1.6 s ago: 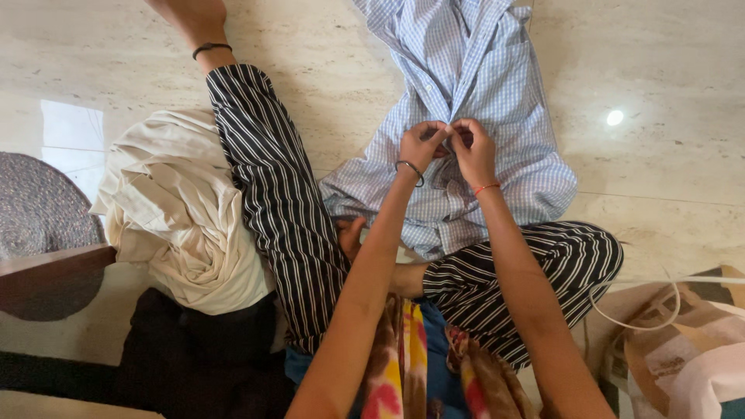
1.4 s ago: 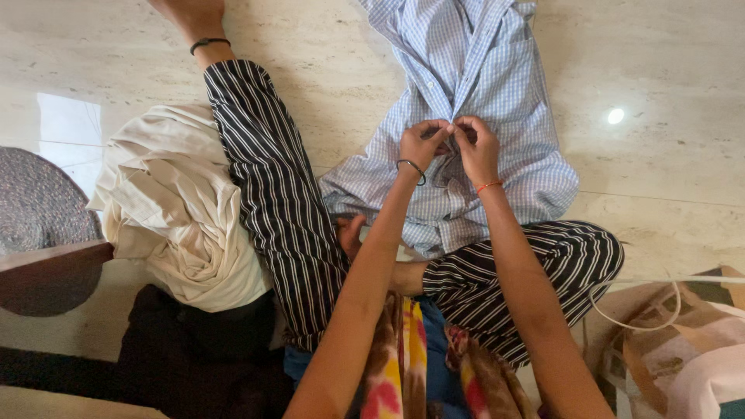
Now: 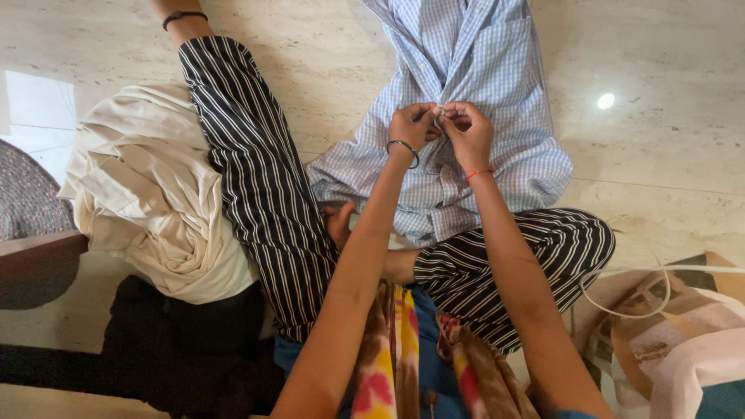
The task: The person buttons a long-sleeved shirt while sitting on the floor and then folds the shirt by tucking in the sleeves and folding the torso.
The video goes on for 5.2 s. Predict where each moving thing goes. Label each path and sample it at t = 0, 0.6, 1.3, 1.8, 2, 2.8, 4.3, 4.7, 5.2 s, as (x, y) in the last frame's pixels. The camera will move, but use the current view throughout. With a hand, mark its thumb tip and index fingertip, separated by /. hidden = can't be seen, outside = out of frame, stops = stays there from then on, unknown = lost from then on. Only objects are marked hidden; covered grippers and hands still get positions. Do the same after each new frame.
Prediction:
left hand: (436, 108)/(438, 108) (434, 109)/(438, 110) (434, 110)/(438, 111) (434, 109)/(438, 112) (434, 110)/(438, 112) (434, 110)/(437, 113) (437, 111)/(438, 114) (438, 130)/(434, 134) (413, 117)/(413, 118)
right hand: (441, 119)/(445, 110) (443, 115)/(446, 111) (446, 115)/(449, 111) (449, 112)/(449, 110) (449, 112)/(449, 111) (447, 112)/(448, 110) (442, 115)/(446, 112) (443, 133)/(450, 132) (455, 99)/(460, 95)

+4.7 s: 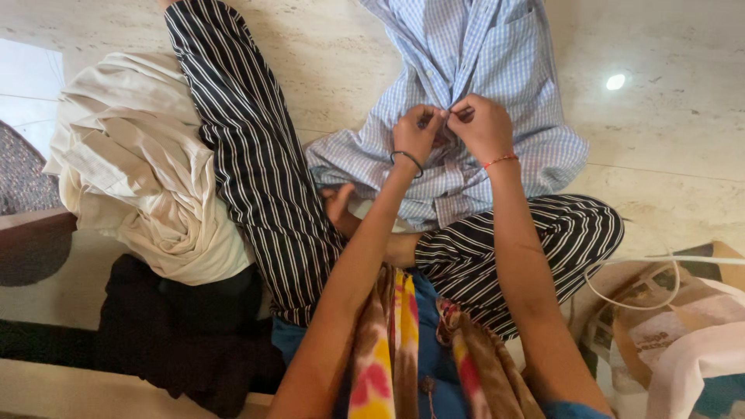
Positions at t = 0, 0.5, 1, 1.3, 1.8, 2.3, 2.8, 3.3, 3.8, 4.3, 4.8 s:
blue checked shirt: (459, 99) (455, 107) (458, 106) (460, 104) (459, 105) (452, 97) (449, 99) (449, 113) stops
left hand: (442, 112)/(438, 115) (417, 98)/(417, 98) (442, 82)/(432, 96) (444, 83)/(429, 103) (444, 85)/(429, 102) (441, 88)/(430, 106) (439, 96)/(434, 110) (429, 102)/(420, 114) (430, 100)/(427, 113) (435, 100)/(421, 114) (425, 100)/(419, 113)
right hand: (448, 115)/(455, 114) (462, 79)/(467, 74) (456, 85)/(458, 72) (454, 87)/(456, 74) (452, 88)/(451, 74) (452, 99)/(443, 78) (452, 101)/(443, 86) (447, 114)/(438, 96) (443, 105)/(444, 95) (440, 105)/(443, 99) (438, 101)/(441, 99)

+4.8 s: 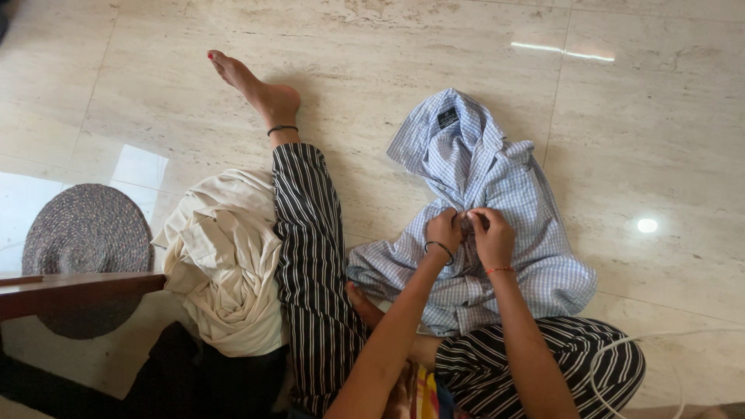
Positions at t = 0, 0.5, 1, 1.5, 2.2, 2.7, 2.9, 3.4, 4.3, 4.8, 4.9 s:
left hand: (461, 213)/(456, 222) (461, 213)/(459, 219) (455, 217)/(444, 202) (468, 227)/(465, 224) (443, 193)/(435, 196) (467, 207)/(460, 203) (468, 206)/(465, 207) (470, 212)/(468, 208) (468, 210)/(468, 199) (471, 208)/(472, 205) (471, 205)/(473, 206)
right hand: (470, 213)/(474, 212) (477, 213)/(479, 214) (486, 209)/(488, 205) (467, 209)/(486, 193) (478, 216)/(489, 195) (478, 213)/(480, 191) (476, 218)/(475, 192) (489, 204)/(490, 202) (481, 210)/(482, 201) stops

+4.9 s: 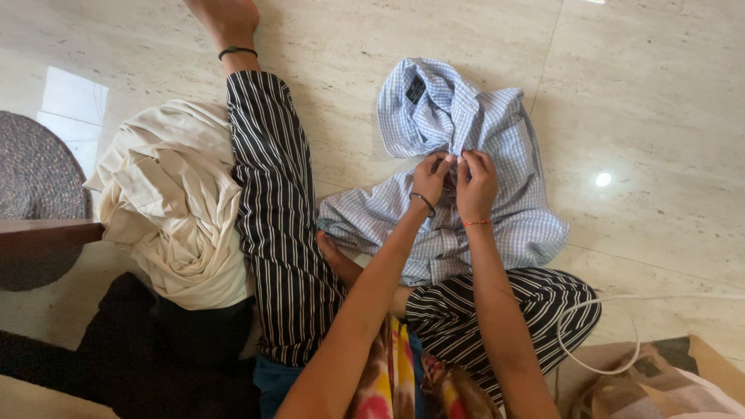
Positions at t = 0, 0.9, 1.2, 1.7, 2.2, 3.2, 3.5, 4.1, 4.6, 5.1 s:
right hand: (461, 158)/(463, 151) (463, 159)/(465, 150) (464, 160)/(464, 150) (459, 168)/(459, 154) (451, 177)/(455, 162) (456, 164)/(457, 157) (454, 165)/(455, 158) (456, 168)/(456, 161) stops

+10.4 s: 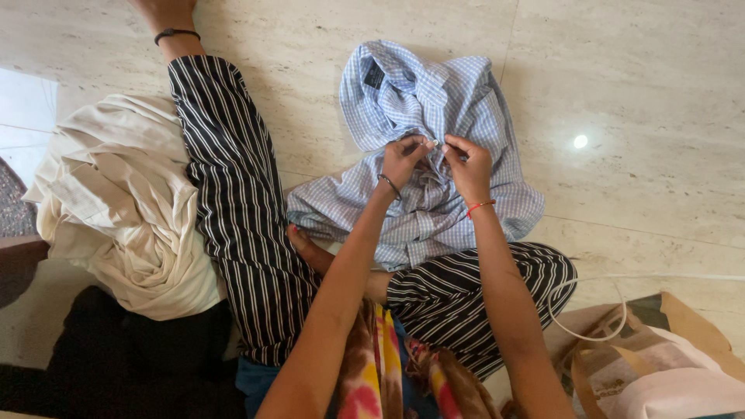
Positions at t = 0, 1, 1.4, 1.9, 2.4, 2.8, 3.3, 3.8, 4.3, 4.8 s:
blue checked shirt: (428, 161) (420, 173) (423, 172) (421, 174) (419, 174) (421, 173) (426, 174) (427, 171) (426, 179) (430, 178)
left hand: (430, 144)/(429, 148) (421, 151)/(424, 151) (425, 150)/(426, 152) (424, 148)/(423, 156) (421, 149)/(421, 157) (424, 149)/(422, 158) (428, 152)/(427, 158) (424, 146)/(424, 152) (419, 154)/(425, 163) (394, 128)/(397, 131)
right hand: (444, 148)/(446, 137) (435, 149)/(438, 141) (437, 148)/(439, 138) (433, 151)/(437, 140) (436, 148)/(438, 140) (437, 147)/(439, 139) (442, 147)/(442, 141) (448, 135)/(448, 132) (439, 124)/(444, 117) (452, 145)/(457, 139)

